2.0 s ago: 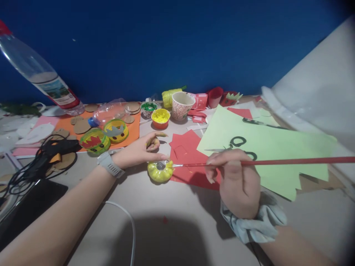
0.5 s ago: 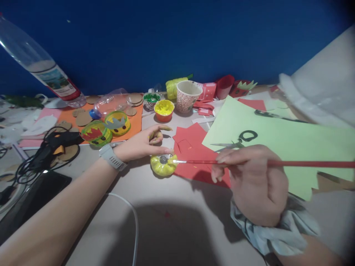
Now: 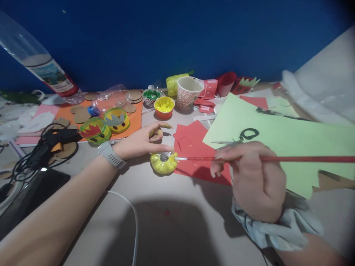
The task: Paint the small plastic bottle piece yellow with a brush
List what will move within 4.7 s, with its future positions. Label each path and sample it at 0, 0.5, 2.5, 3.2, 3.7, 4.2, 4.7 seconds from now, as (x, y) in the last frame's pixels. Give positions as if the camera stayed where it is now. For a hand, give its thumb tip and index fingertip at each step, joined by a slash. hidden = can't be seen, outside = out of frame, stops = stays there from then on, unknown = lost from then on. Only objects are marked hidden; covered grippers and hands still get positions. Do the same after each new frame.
long red paintbrush: (271, 159) hidden (276, 179) (277, 177) (299, 163) (349, 144) (291, 146)
left hand: (172, 148)/(173, 130) (172, 148)/(173, 131) (172, 148)/(173, 131) (172, 147)/(173, 130) (171, 145)/(171, 129) (166, 139)/(165, 128) (168, 143)/(167, 127)

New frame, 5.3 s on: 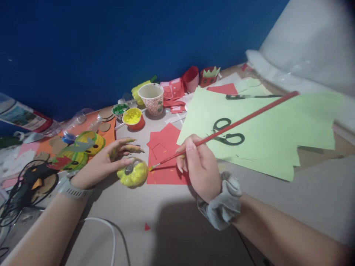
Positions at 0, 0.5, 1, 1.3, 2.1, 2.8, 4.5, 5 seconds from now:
long red paintbrush: (216, 134) (218, 137) (229, 138) (219, 137) (214, 133) (206, 123) (197, 169) (197, 159)
yellow-painted plastic bottle base: (133, 172) (132, 173) (138, 175) (137, 172) (139, 171) (140, 175) stops
left hand: (134, 158)/(136, 140) (133, 158)/(136, 141) (139, 159)/(139, 143) (137, 158)/(140, 144) (138, 159)/(140, 143) (140, 163)/(141, 144) stops
right hand: (190, 141)/(182, 154) (192, 139)/(183, 153) (202, 138)/(188, 153) (192, 139)/(180, 152) (192, 132)/(181, 146) (191, 126)/(185, 139) (186, 160)/(176, 175) (187, 150)/(177, 163)

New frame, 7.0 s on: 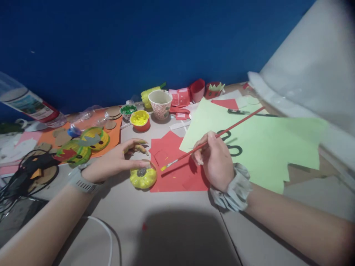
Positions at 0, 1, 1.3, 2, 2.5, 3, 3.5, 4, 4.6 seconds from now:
long red paintbrush: (212, 139) (218, 134) (220, 134) (215, 134) (216, 135) (196, 100) (191, 91) (237, 140) (228, 156)
left hand: (149, 162)/(148, 143) (147, 161)/(149, 143) (147, 160)/(148, 143) stops
right hand: (213, 132)/(199, 144) (202, 133)/(199, 146) (200, 136)/(196, 149) (197, 138)/(194, 150) (208, 130)/(201, 142) (171, 103)/(163, 114) (165, 96)/(158, 108) (224, 138)/(211, 149) (207, 157)/(197, 163)

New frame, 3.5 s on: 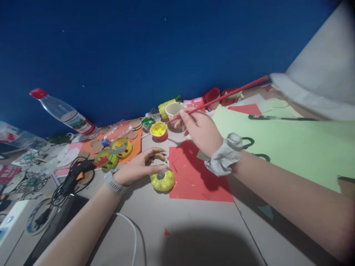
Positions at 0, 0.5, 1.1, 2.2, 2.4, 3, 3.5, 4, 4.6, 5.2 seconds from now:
long red paintbrush: (205, 105) (257, 150) (248, 167) (241, 169) (242, 170) (243, 164) (235, 162) (235, 159) (231, 158) (233, 154)
right hand: (181, 111)/(175, 121) (243, 148)/(229, 159) (226, 167)/(216, 172) (224, 168)/(214, 174) (228, 166)/(216, 173) (227, 161)/(219, 170) (219, 160)/(211, 170) (220, 157)/(213, 167) (220, 156)/(212, 162) (223, 150)/(216, 158)

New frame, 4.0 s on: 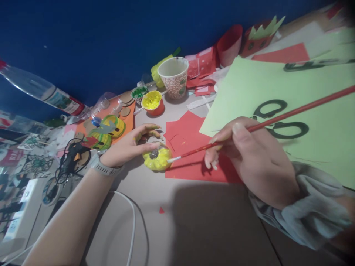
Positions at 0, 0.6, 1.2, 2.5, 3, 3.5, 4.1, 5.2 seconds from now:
long red paintbrush: (256, 127) (250, 126) (254, 119) (256, 110) (256, 111) (262, 109) (263, 110) (265, 113)
right hand: (231, 126)/(218, 142) (230, 124)/(216, 135) (237, 114)/(223, 129) (231, 109)/(221, 124) (230, 115)/(222, 128) (235, 111)/(225, 126) (236, 112)/(226, 127) (247, 111)/(235, 126)

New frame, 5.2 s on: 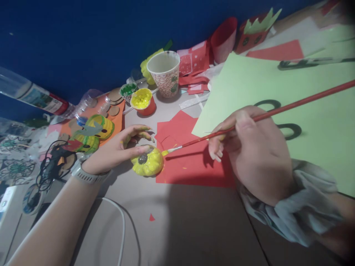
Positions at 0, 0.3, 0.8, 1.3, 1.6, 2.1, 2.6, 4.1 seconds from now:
long red paintbrush: (260, 117) (254, 123) (255, 131) (251, 135) (254, 137) (246, 131) (241, 126) hidden
left hand: (149, 147)/(150, 130) (148, 147)/(151, 130) (149, 147)/(151, 130) (149, 148)/(151, 130) (150, 148)/(151, 130) (149, 147)/(151, 130) (149, 148)/(151, 130) (149, 155)/(152, 131)
right hand: (239, 114)/(227, 131) (224, 123)/(217, 140) (227, 124)/(218, 141) (223, 136)/(214, 150) (227, 135)/(216, 147) (217, 129)/(211, 143) (216, 124)/(207, 140) (235, 142)/(213, 162)

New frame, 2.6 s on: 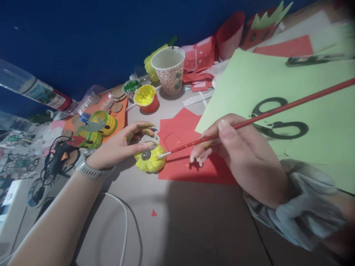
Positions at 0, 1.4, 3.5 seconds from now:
yellow-painted plastic bottle base: (150, 157) (150, 164) (150, 166)
left hand: (152, 144)/(154, 127) (152, 151)/(155, 128) (152, 153)/(155, 128)
right hand: (222, 119)/(212, 136) (245, 135)/(220, 156) (251, 81)/(230, 106)

